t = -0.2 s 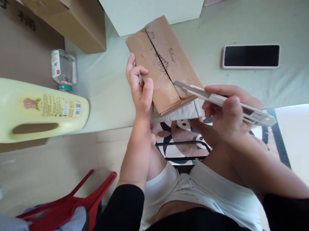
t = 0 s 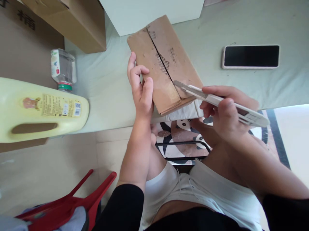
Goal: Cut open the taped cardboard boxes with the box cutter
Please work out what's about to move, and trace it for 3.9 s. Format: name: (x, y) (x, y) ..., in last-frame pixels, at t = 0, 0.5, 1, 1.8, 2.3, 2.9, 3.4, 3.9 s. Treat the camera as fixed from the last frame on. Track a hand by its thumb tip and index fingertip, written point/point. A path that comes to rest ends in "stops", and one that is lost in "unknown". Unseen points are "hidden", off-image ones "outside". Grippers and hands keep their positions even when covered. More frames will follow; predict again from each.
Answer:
small cardboard box with black markings: (165, 65) (169, 64) (170, 65) (142, 58) (146, 61) (150, 62) (146, 60) (167, 49)
white box cutter: (223, 103) (242, 106) (216, 93) (200, 85) (199, 86) (199, 86) (196, 83) (196, 83)
left hand: (150, 82)/(146, 76) (150, 81)/(152, 74) (154, 96)/(150, 73) (110, 91)/(89, 78) (108, 86)/(97, 80) (112, 88)/(94, 77) (103, 84)/(103, 77) (133, 84)/(127, 76)
right hand: (220, 100)/(199, 92) (240, 92)/(206, 97) unknown

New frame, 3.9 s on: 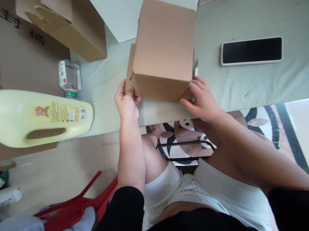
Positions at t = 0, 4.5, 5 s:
left hand: (132, 88)/(127, 80) (114, 82)/(118, 84) (124, 72)/(129, 80)

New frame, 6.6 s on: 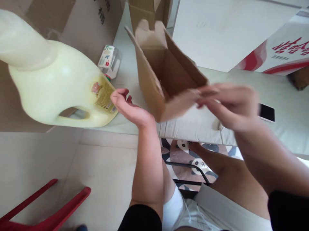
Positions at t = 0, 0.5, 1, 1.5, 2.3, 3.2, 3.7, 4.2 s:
cardboard box with torn flaps: (167, 74) (195, 103) (188, 113) (187, 117) (185, 110) (180, 106) (185, 62) (195, 96)
left hand: (120, 94)/(129, 92) (187, 82)/(183, 87) (207, 89)/(204, 79) (205, 98)/(214, 93) (188, 97)/(203, 93) (177, 85)/(183, 82) (183, 88)/(187, 91) (206, 109)/(195, 104)

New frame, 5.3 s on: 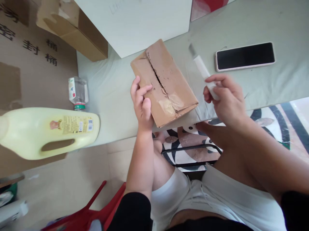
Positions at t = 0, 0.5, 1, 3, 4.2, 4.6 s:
white box cutter: (205, 72) (210, 88) (217, 111) hidden hidden hidden
cardboard box with torn flaps: (164, 83) (167, 80) (167, 79) (169, 79) (164, 69) (168, 68)
left hand: (145, 97)/(153, 89) (152, 95)/(155, 84) (152, 94)/(155, 84) (153, 100)/(154, 83) unknown

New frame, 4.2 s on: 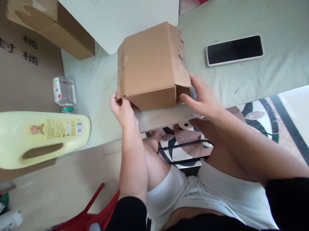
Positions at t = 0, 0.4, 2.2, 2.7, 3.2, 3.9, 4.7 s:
cardboard box with torn flaps: (152, 65) (156, 64) (151, 84) (159, 86) (165, 98) (171, 103) (127, 60)
right hand: (180, 97)/(179, 76) (179, 98)/(181, 83) (206, 71)/(205, 77) (205, 76)/(204, 74) (195, 84)/(199, 73) (196, 80)/(196, 77) (213, 62)/(207, 69)

